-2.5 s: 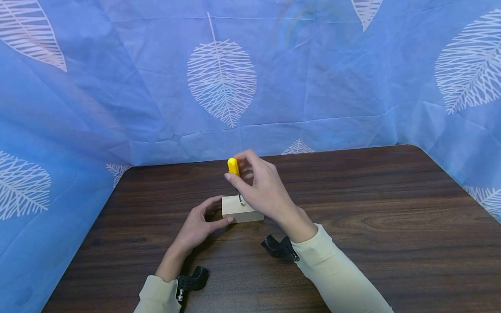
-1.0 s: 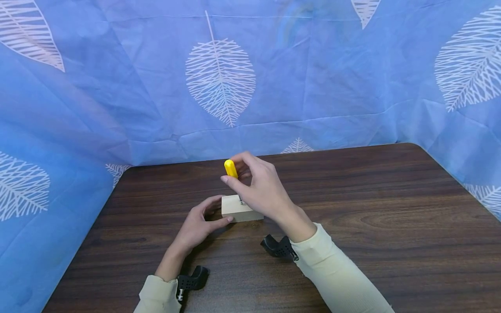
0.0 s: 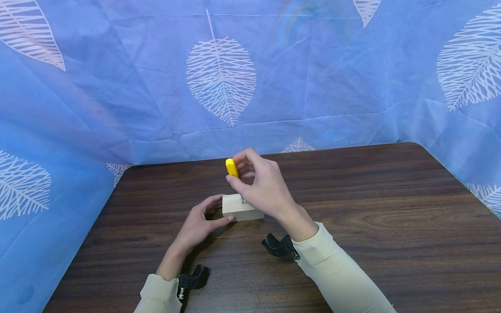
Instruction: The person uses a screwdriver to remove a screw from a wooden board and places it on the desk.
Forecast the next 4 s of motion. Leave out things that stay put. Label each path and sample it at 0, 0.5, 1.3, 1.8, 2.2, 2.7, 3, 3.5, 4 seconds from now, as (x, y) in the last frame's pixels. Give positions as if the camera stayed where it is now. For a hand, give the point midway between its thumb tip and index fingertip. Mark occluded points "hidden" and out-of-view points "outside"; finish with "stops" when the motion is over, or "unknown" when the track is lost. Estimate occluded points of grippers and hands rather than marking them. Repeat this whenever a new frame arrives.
yellow-handled screwdriver: (235, 178) (232, 178) (300, 193) (340, 214) stops
small metal screw: (243, 201) (242, 201) (241, 201) (241, 201) (241, 201) (241, 201) (241, 201) (241, 200) (269, 186)
right hand: (234, 172) (231, 172) (302, 179) (340, 197) (345, 200) (325, 186) (267, 196) (244, 201) (269, 188)

